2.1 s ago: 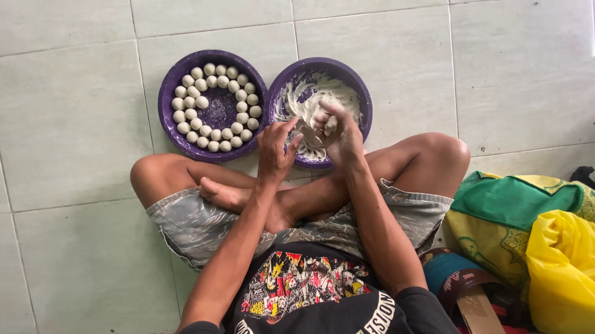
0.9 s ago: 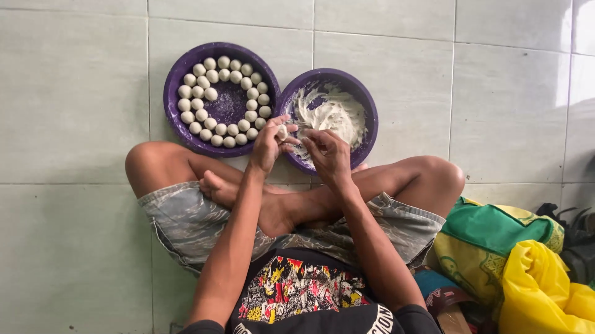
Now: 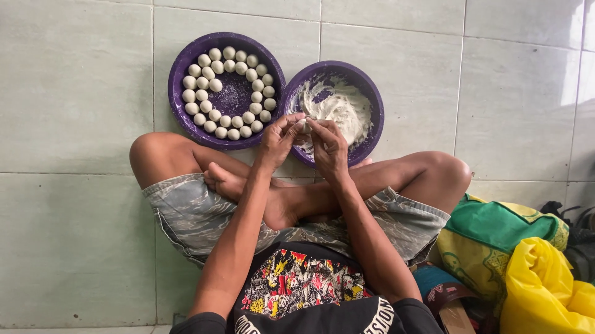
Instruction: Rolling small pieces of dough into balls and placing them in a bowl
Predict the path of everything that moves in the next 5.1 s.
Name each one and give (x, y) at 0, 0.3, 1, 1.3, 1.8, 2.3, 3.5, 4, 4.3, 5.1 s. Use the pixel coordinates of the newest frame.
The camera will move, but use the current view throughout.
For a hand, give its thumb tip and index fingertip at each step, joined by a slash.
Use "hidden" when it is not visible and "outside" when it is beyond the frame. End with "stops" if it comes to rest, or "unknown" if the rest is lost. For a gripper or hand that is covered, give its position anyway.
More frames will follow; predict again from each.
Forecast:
small white dough ball: (303, 125) (305, 129) (308, 132) (301, 130) (290, 129) (286, 133) hidden hidden hidden hidden
left hand: (303, 123)/(305, 114) (305, 124)/(308, 119) (303, 128)/(311, 139) (305, 128)/(310, 125) (296, 123)/(295, 106) (285, 122)/(293, 108) (315, 126)/(312, 95) (301, 113)/(297, 79) (304, 124)/(309, 87) (323, 162)/(319, 115)
right hand: (313, 130)/(308, 118) (316, 127)/(317, 114) (314, 129)/(313, 128) (334, 120)/(323, 118) (331, 121)/(321, 134) (315, 124)/(312, 141) (334, 118)/(322, 99) (323, 121)/(312, 104) (323, 129)/(311, 110) (339, 131)/(325, 110)

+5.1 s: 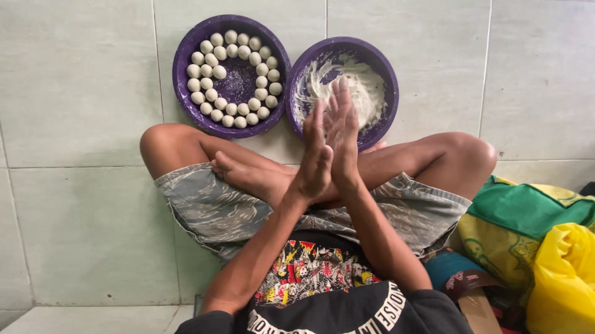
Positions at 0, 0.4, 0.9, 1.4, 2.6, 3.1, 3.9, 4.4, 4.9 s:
small white dough ball: hidden hidden (321, 159) (329, 161) (321, 160) (319, 167) (324, 159) (323, 161) (319, 140)
left hand: (325, 153)/(322, 101) (315, 157)/(322, 96) (303, 137)/(310, 83) (310, 159)/(311, 102) (303, 143)/(310, 88) (307, 150)/(318, 90) (299, 163)/(323, 103) (310, 145)/(320, 102) (327, 150)/(310, 118)
right hand: (344, 117)/(329, 95) (339, 123)/(324, 99) (361, 121)/(347, 84) (357, 120)/(353, 87) (355, 141)/(332, 100) (330, 146)/(327, 120) (348, 126)/(341, 95) (348, 127)/(340, 95) (356, 103)/(348, 86)

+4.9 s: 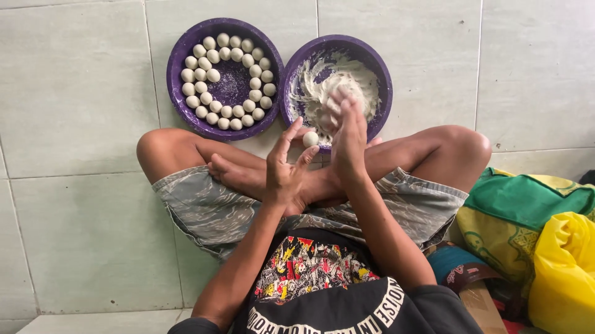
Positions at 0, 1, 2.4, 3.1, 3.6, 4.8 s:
small white dough ball: (311, 139) (298, 158) (260, 128) (203, 89) hidden (214, 90)
left hand: (318, 149)/(300, 118) (280, 133)/(288, 98) (203, 91)/(192, 71) (188, 87)/(189, 68) (201, 82)/(205, 67) (308, 117)/(316, 110)
right hand: (346, 101)/(338, 85) (326, 128)/(313, 93) (260, 127)/(249, 115) (210, 95)/(211, 82) (242, 96)/(240, 91) (332, 130)/(324, 106)

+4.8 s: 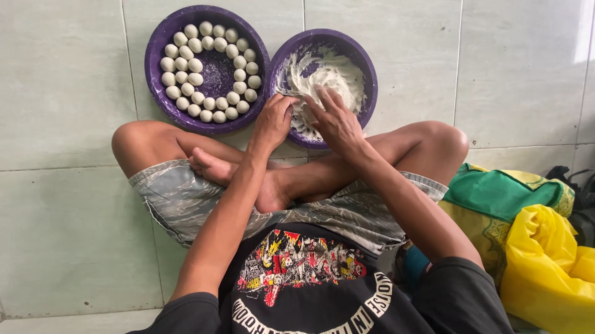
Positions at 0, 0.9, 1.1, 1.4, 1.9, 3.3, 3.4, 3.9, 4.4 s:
right hand: (316, 122)/(308, 97) (328, 119)/(326, 121) (318, 121)/(319, 103) (319, 112)/(325, 112) (317, 110)/(327, 109) (318, 115)/(316, 115) (321, 108)/(317, 106) (318, 86)/(310, 89) (339, 73)/(326, 91)

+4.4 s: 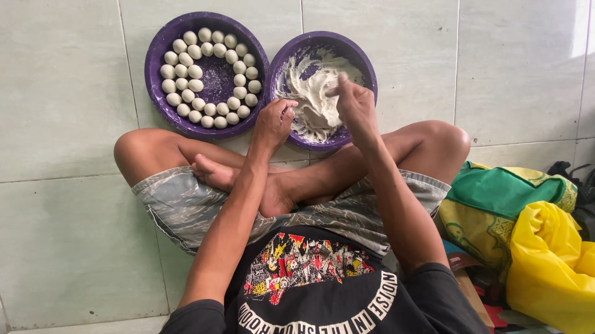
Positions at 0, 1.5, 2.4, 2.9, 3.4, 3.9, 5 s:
small white dough ball: hidden (323, 112) hidden hidden (315, 149) (305, 155) (300, 159)
left hand: (290, 109)/(298, 104) (291, 102)/(296, 93) (297, 112)/(295, 67) (299, 133)/(302, 81) (288, 129)/(283, 76) (278, 131)/(279, 76) (263, 131)/(263, 73)
right hand: (342, 77)/(329, 95) (325, 82)/(319, 80) (330, 113)/(319, 88) (334, 105)/(323, 75) (349, 108)/(330, 71) (326, 124)/(317, 89) (331, 135)/(319, 92)

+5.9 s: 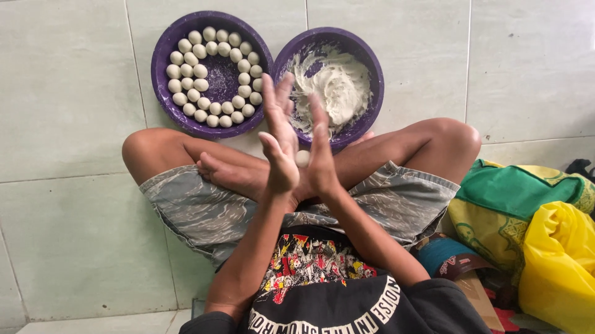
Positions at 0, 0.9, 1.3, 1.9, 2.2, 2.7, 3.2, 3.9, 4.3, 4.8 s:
small white dough ball: (302, 159) (309, 155) (312, 154) (302, 157) (302, 159) (313, 158) (317, 155) (317, 154) (313, 150) (294, 149)
left hand: (258, 140)/(264, 76) (292, 151)/(292, 94) (296, 155)/(295, 103) (277, 138)/(279, 84) (270, 141)/(267, 75) (298, 147)/(294, 91) (299, 160)/(298, 98) (298, 154)/(302, 93) (291, 143)/(297, 82) (276, 131)/(270, 81)
right hand: (323, 129)/(315, 95) (332, 121)/(318, 87) (343, 102)/(331, 70) (341, 111)/(325, 76) (322, 139)/(304, 105) (357, 122)/(335, 75) (345, 114)/(331, 76) (346, 109)/(331, 75) (332, 118)/(312, 83) (321, 110)/(305, 79)

